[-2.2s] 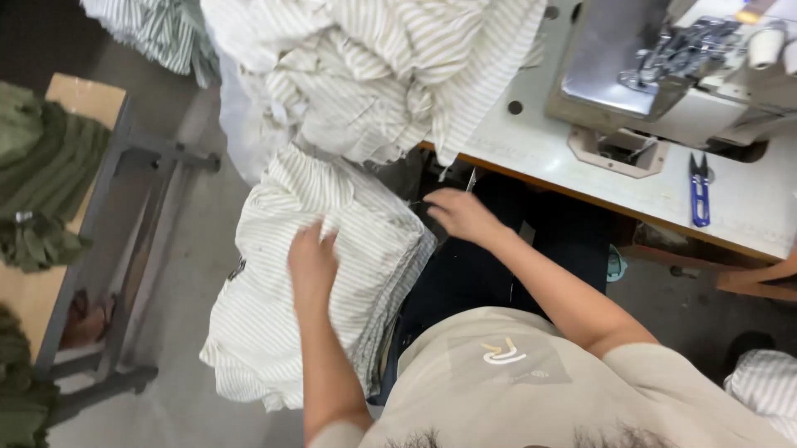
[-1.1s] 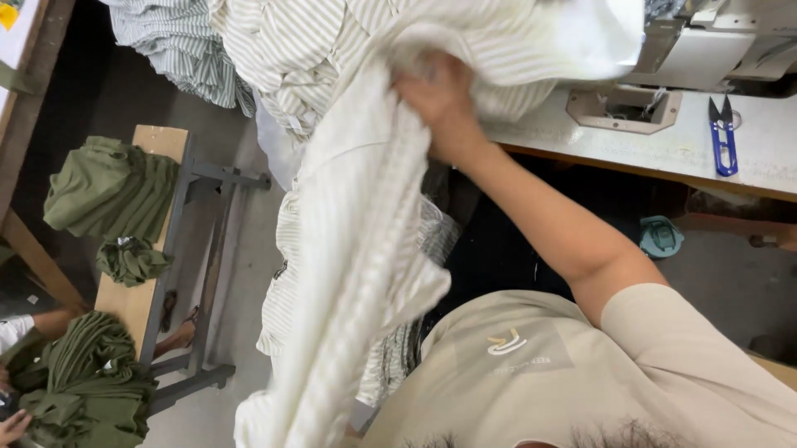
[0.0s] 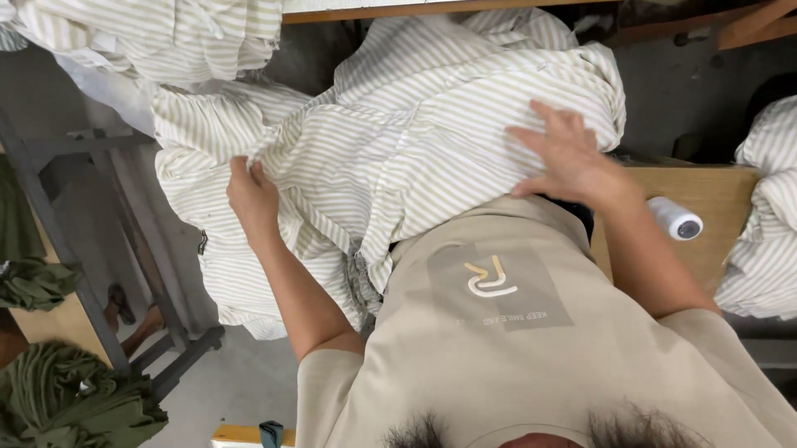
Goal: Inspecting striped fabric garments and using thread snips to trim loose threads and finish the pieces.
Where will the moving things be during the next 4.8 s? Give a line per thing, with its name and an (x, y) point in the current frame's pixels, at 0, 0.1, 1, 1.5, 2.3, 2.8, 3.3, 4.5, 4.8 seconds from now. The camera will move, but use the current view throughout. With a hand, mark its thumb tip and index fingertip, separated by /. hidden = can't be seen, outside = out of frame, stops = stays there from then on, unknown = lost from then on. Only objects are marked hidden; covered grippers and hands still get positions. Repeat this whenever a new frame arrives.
beige and white striped garment: (430, 143) (435, 136) (468, 135) (472, 140) (479, 133) (438, 113) (456, 109) (475, 118) (481, 117)
left hand: (254, 165)/(251, 163) (250, 142)/(248, 138) (382, 66)/(367, 43) (361, 173)/(356, 161) (415, 85)/(404, 81) outside outside outside outside
right hand: (516, 190)/(513, 133) (520, 184)/(510, 156) (505, 84)/(512, 82) (470, 89)/(490, 103) (426, 49)/(430, 55) (502, 94)/(512, 81) (616, 133)/(636, 121) (547, 93)/(570, 95) (570, 64)/(560, 73)

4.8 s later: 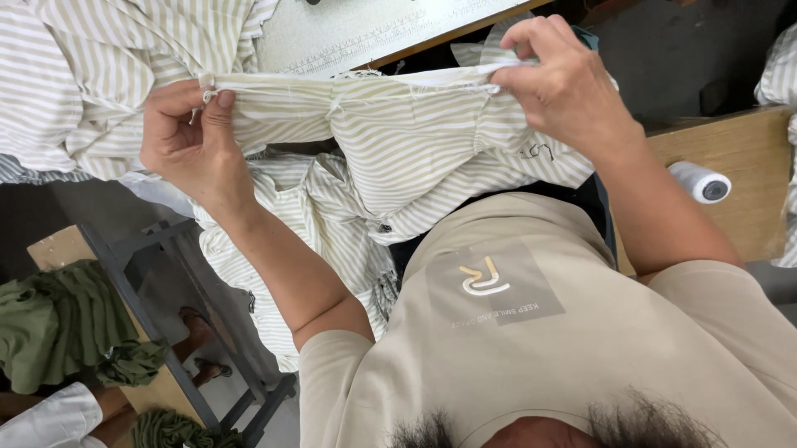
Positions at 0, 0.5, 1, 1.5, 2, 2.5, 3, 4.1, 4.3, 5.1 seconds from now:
beige and white striped garment: (423, 147) (425, 153) (409, 154) (412, 142) (421, 142) (436, 137) (454, 136) (459, 139) (459, 132) (465, 121)
left hand: (223, 84)/(208, 98) (262, 112)/(244, 130) (195, 145)/(178, 162) (194, 100)/(170, 112) (237, 102)/(221, 112) (282, 62)/(268, 58) (335, 62)/(315, 60) (424, 69)/(417, 66) (419, 99)/(406, 96) (392, 68)/(392, 58)
right hand: (508, 71)/(500, 82) (450, 80)/(440, 90) (431, 63)/(430, 67) (505, 31)/(511, 45) (559, 18)/(548, 11) (595, 39)/(565, 40) (610, 68)/(579, 69) (420, 64)/(420, 55) (455, 22)/(458, 31) (509, 5)/(513, 19)

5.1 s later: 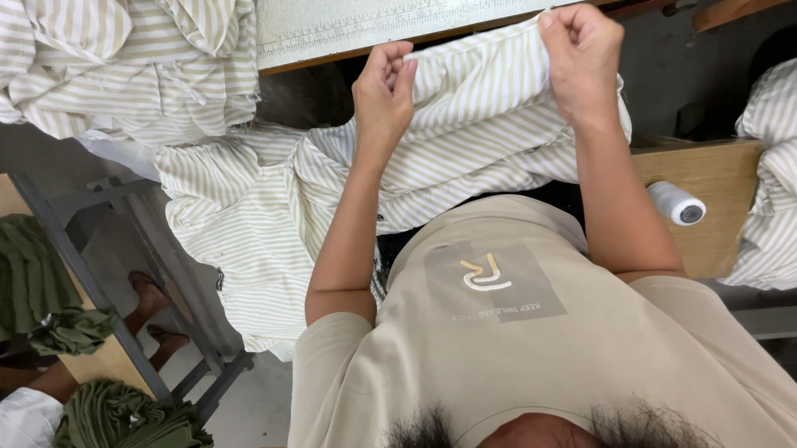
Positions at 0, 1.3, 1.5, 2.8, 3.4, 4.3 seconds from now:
beige and white striped garment: (479, 131) (474, 110) (472, 104) (472, 109) (472, 119) (481, 136)
left hand: (411, 63)/(412, 52) (399, 28)/(399, 31) (401, 25)/(401, 28) (399, 27)/(401, 31) (398, 35)/(400, 41) (528, 11)/(522, 17)
right hand: (543, 15)/(544, 30) outside/(538, 8) (541, 0)/(541, 8) (542, 1)/(543, 10) (544, 3)/(545, 11) (545, 14)/(544, 15)

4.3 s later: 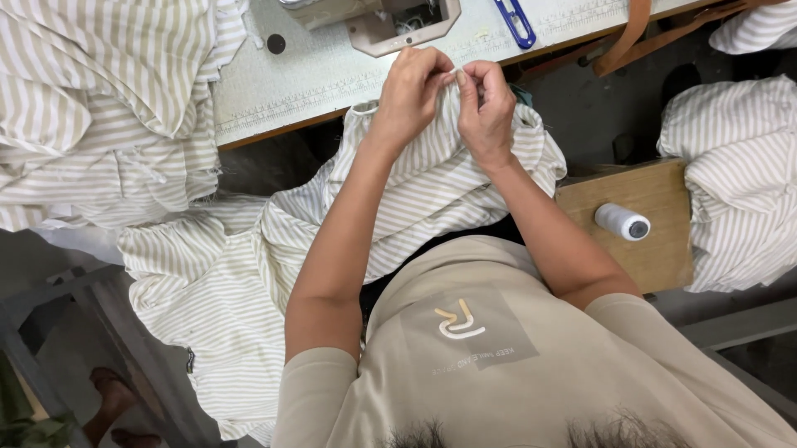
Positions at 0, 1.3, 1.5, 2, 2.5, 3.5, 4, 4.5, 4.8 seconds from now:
blue thread snips: (512, 16) (512, 16) (512, 16) hidden hidden (490, 70) (447, 69) (435, 66) (434, 66)
left hand: (449, 74)/(445, 79) (429, 55)/(426, 55) (434, 58)/(434, 56) (424, 51)/(424, 61) (422, 51)/(423, 56) (419, 56)/(419, 52) (423, 58)/(424, 59) (423, 62)/(428, 58) (424, 66)/(427, 67)
right hand: (463, 75)/(463, 76) (437, 60)/(437, 55) (439, 57)/(437, 59) unknown

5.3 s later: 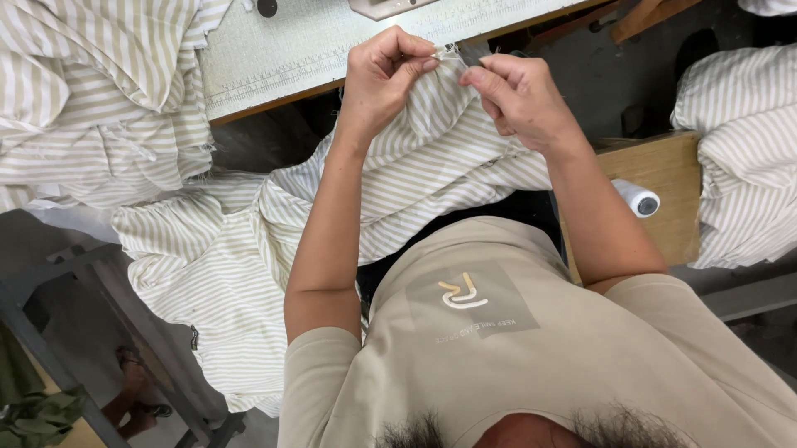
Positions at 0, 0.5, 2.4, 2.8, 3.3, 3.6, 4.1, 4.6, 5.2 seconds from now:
beige and white striped garment: (436, 156) (433, 171) (402, 154) (398, 171) (393, 161) (420, 159) (424, 156) (407, 163) (423, 131)
blue thread snips: (476, 66) (460, 77) hidden hidden hidden hidden hidden hidden hidden
left hand: (436, 59)/(434, 57) (441, 80)/(423, 71) (282, 204)/(239, 191) (282, 247)/(280, 256) (300, 186)/(294, 177) (346, 234)/(313, 212) (336, 208)/(338, 198) (304, 204)/(292, 202) (366, 158)/(364, 146)
right hand: (470, 72)/(464, 90) (452, 87)/(456, 103) unknown

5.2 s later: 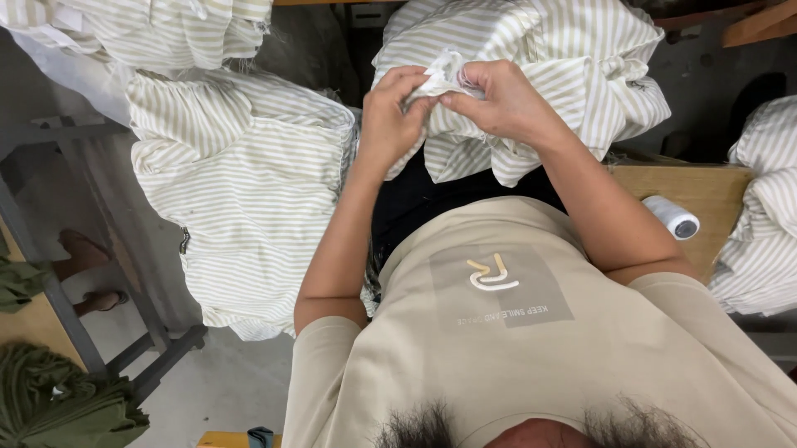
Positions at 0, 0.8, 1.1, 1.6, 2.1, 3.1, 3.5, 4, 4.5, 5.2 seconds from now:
beige and white striped garment: (511, 81) (517, 80) (514, 80) (509, 104) (494, 96) (529, 97) (522, 96) (521, 95) (530, 78) (538, 64)
left hand: (434, 96)/(437, 81) (366, 84)/(358, 72) (335, 58)/(335, 69) (394, 50)/(397, 47) (381, 47)/(382, 36) (469, 89)/(471, 98) (461, 102)/(462, 100) (434, 104)/(424, 110) outside outside
right hand: (442, 98)/(458, 110) (550, 78)/(536, 99) (456, 128)/(483, 99) (546, 149)/(582, 156) (559, 124)/(575, 122) (471, 87)/(480, 83) (510, 69)/(509, 78) (580, 20)/(580, 31) outside outside

